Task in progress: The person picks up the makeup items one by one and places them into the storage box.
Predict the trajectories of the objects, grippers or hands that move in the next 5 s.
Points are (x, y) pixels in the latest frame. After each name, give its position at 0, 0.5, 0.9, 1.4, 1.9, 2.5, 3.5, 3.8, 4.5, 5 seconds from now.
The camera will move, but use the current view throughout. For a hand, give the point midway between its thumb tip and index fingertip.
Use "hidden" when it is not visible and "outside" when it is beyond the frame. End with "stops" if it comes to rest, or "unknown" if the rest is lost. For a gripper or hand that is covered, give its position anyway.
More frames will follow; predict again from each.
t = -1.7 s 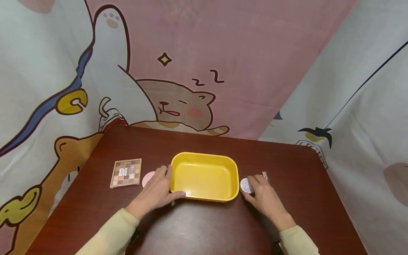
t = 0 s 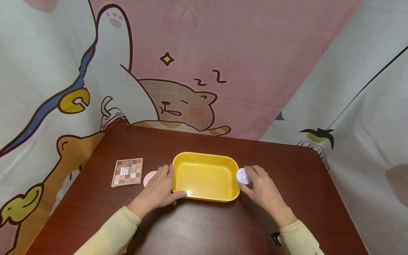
round white patterned compact: (244, 176) (237, 175) (233, 175) (228, 175) (223, 174) (216, 171) (205, 167) (199, 167) (191, 171) (189, 172)
right hand: (247, 177) (240, 177) (236, 176) (231, 175) (227, 175) (219, 173) (208, 169) (203, 170) (193, 173) (192, 173)

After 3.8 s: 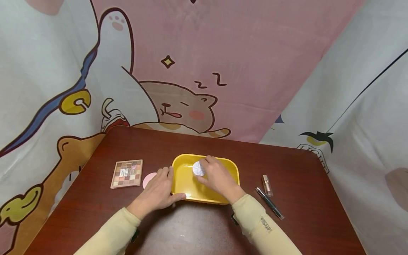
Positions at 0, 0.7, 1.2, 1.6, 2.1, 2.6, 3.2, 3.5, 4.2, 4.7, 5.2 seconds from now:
round white patterned compact: (199, 169) (190, 173) (189, 174) (187, 174) (184, 172) stops
right hand: (203, 172) (193, 175) (191, 175) (190, 175) (189, 173) (192, 169) (194, 171) (196, 172) (204, 170) (212, 169) (221, 171)

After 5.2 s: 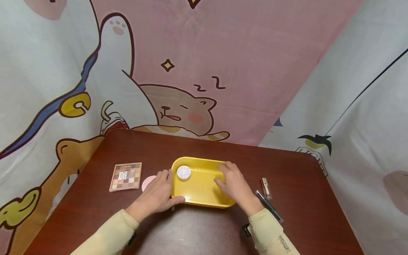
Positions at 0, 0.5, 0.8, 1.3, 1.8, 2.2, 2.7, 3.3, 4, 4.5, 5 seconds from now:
right hand: (220, 173) (228, 174) (231, 173) (238, 175) (243, 176) (249, 176) (256, 177) (263, 182) (269, 190) (271, 194) (271, 199)

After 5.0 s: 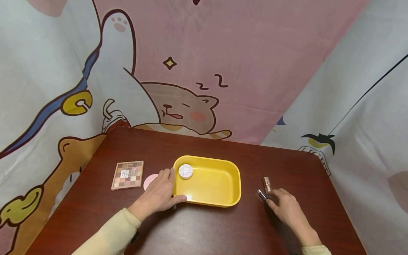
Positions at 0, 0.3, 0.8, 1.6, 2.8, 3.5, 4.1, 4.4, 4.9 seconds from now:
black makeup pen: (271, 205) (271, 205) (271, 206) (270, 206) (259, 191) (257, 186) (252, 185) (249, 184) (243, 182)
right hand: (273, 198) (274, 201) (275, 206) (275, 206) (262, 191) (258, 185) (252, 184) (248, 182) (242, 180)

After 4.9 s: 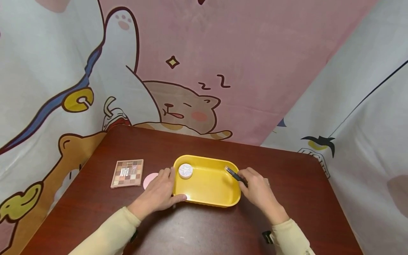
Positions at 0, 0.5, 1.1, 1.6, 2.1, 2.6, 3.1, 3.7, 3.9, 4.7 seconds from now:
black makeup pen: (243, 182) (237, 180) (233, 180) (227, 178) (221, 176) (216, 177) (214, 177) (212, 177) (212, 177) (209, 171)
right hand: (243, 181) (237, 180) (232, 179) (227, 177) (222, 175) (217, 176) (216, 177) (215, 176) (214, 175) (213, 170)

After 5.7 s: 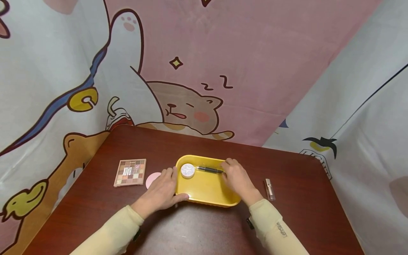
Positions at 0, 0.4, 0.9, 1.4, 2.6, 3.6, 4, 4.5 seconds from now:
rose gold lipstick tube: (270, 189) (270, 189) hidden hidden (270, 187) (270, 183) (268, 182) (261, 179)
right hand: (227, 171) (235, 170) (250, 171) (266, 174) (273, 183) (273, 183) (271, 181) (264, 176)

